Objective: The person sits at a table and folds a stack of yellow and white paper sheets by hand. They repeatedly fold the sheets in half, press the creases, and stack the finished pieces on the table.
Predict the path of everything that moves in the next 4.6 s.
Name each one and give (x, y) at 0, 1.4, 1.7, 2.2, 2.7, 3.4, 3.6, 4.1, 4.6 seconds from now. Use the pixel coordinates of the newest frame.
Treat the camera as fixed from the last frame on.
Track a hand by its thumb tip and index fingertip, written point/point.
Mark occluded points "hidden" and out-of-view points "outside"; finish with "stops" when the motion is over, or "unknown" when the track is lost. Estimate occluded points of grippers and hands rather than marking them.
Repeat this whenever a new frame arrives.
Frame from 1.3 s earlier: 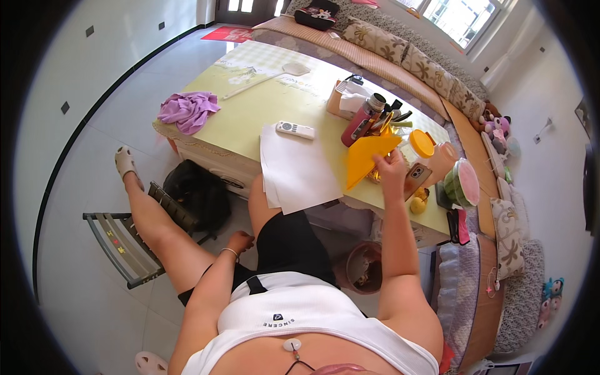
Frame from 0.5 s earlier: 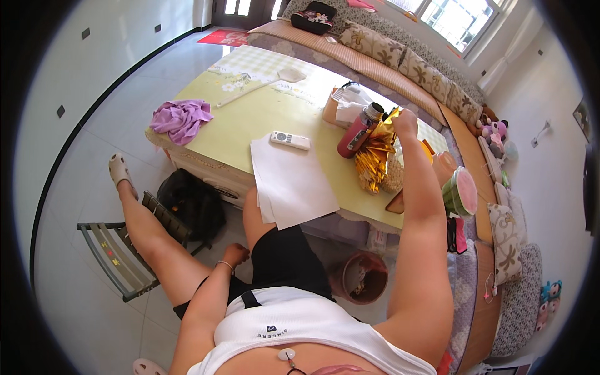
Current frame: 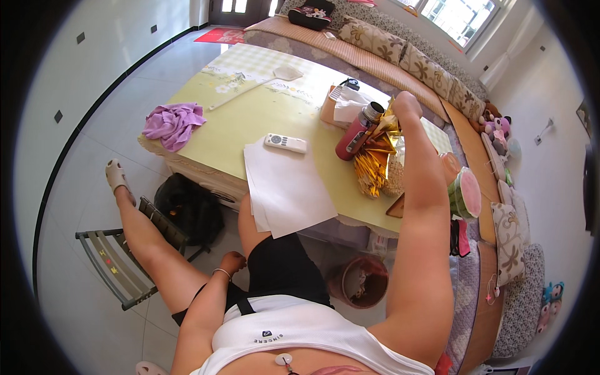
folded gold paper piece: (391, 106) (406, 109) (400, 118) (376, 128) (292, 193) (307, 184) (330, 177) (366, 143) (362, 146)
left hand: (245, 259)/(245, 261) (246, 258)/(244, 262) (245, 257)/(243, 262) (227, 230)/(225, 228) (275, 185)/(278, 185) (293, 171)/(297, 170) (316, 162)/(322, 161) (359, 132)/(363, 133) (355, 131)/(358, 134)
right hand: (396, 101)/(398, 101) (405, 93)/(397, 96) (400, 105)/(388, 106) (387, 107)/(385, 112) (333, 136)/(330, 148) (387, 148)/(383, 140) (380, 160)/(376, 157) (372, 165)/(369, 163) (374, 164)/(372, 167)

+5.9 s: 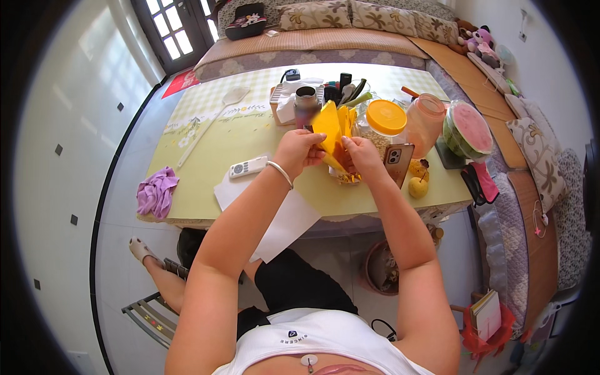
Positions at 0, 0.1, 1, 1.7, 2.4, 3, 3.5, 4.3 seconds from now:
folded gold paper piece: (328, 131) (328, 124) (328, 134) (335, 126) (325, 131) (324, 132) (323, 134) (236, 241)
left hand: (323, 135)/(320, 139) (325, 133)/(323, 136) (321, 143)/(317, 137) (336, 158)/(339, 144) (335, 161)/(341, 146) (338, 166)/(337, 146) (334, 181)/(316, 134) (220, 261)/(226, 247)
right hand: (343, 138)/(339, 150) (343, 136)/(338, 148) (337, 146)/(339, 152) (341, 142)/(342, 130) (329, 122)/(330, 119) (318, 144)/(321, 134) (328, 134)/(329, 122) (252, 218)/(246, 210)

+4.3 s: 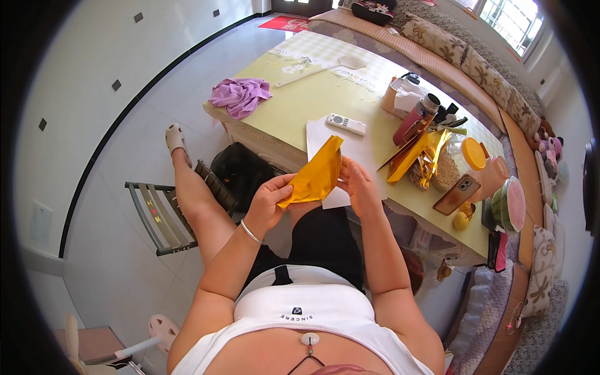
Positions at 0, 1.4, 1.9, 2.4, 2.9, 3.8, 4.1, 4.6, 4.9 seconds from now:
folded gold paper piece: (316, 175) (301, 200) (289, 189) (289, 186) (289, 187) (302, 175) (303, 175) (312, 185) (319, 189)
left hand: (290, 184)/(301, 175) (281, 189)/(290, 186) (282, 186)/(283, 186) (283, 185)/(286, 183) (282, 181)/(284, 184) (264, 178)/(262, 165) (265, 179)/(267, 170) (275, 188)/(275, 182) (283, 191)/(284, 186)
right hand: (346, 164)/(338, 155) (315, 181)/(313, 185) (301, 206)/(301, 180) (299, 208)/(302, 187) (294, 204)/(295, 199) (340, 185)/(346, 178) (338, 189)/(340, 180) (340, 195)/(337, 188) (350, 198)/(346, 194)

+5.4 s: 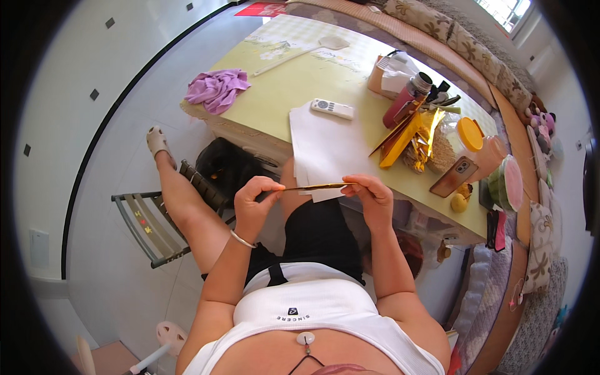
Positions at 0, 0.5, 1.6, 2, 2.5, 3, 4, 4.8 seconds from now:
folded gold paper piece: (314, 187) (364, 141) (361, 134) (380, 134) (377, 123) (355, 135) (294, 145) (295, 162)
left hand: (280, 192)/(279, 187) (324, 149)/(323, 148) (344, 126)/(350, 124) (370, 123)/(376, 123) (360, 119)/(366, 117) (342, 152)/(346, 142) (303, 164)/(300, 131) (290, 163)/(296, 139)
right hand: (354, 184)/(346, 179) (392, 170)/(397, 157) (390, 171)/(406, 155) (386, 153)/(392, 146) (374, 156)/(384, 143) (351, 162)/(369, 138) (324, 175)/(323, 157) (313, 186)/(310, 179)

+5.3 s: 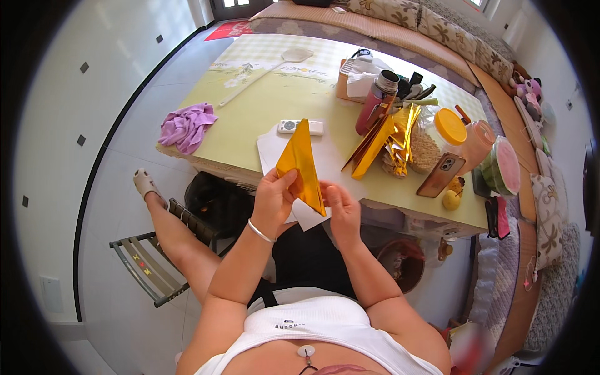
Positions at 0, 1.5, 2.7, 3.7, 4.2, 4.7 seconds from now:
folded gold paper piece: (300, 166) (340, 148) (271, 184) (254, 170) (251, 170) hidden
bunch of folded gold papers: (371, 145) (361, 145) (284, 193) (268, 178) (266, 168) (293, 188)
left hand: (291, 171)/(295, 164) (332, 143)/(341, 131) (274, 191)/(281, 172) (258, 185)/(259, 172) (253, 189)/(259, 169) (278, 206)/(273, 185)
right hand: (326, 190)/(321, 185) (347, 157)/(346, 147) (292, 195)/(286, 181) (269, 232)/(279, 197) (282, 218)/(276, 206) (298, 201)/(296, 185)

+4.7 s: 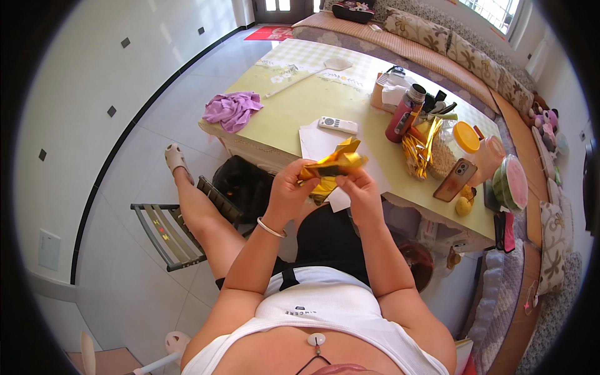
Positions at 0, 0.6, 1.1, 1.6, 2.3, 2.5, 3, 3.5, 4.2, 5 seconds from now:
bunch of folded gold papers: (334, 167) (358, 179) (370, 175) (424, 133) (417, 139) (417, 139) (421, 133) (418, 143) stops
white-backed gold paper sheet: (347, 155) (347, 155) (347, 155) (347, 155) (347, 155) (347, 155) (347, 155) (349, 156) (326, 151) (326, 145)
left hand: (317, 182)/(315, 163) (337, 192)/(336, 185) (351, 187)/(351, 184) (417, 139)/(416, 140) (407, 110)/(403, 112) (408, 112)/(404, 113) (397, 115)/(382, 114) (352, 208)/(349, 186) (308, 177)/(309, 173) (305, 161)/(295, 152)
right hand: (337, 178)/(336, 166) (364, 174)/(363, 163) (392, 169)/(388, 160) (442, 145)/(447, 135) (409, 146)/(419, 138) (408, 148)/(418, 141) (413, 149)/(428, 138) (366, 173)/(372, 161) (365, 176)/(360, 171) (351, 148)/(357, 154)

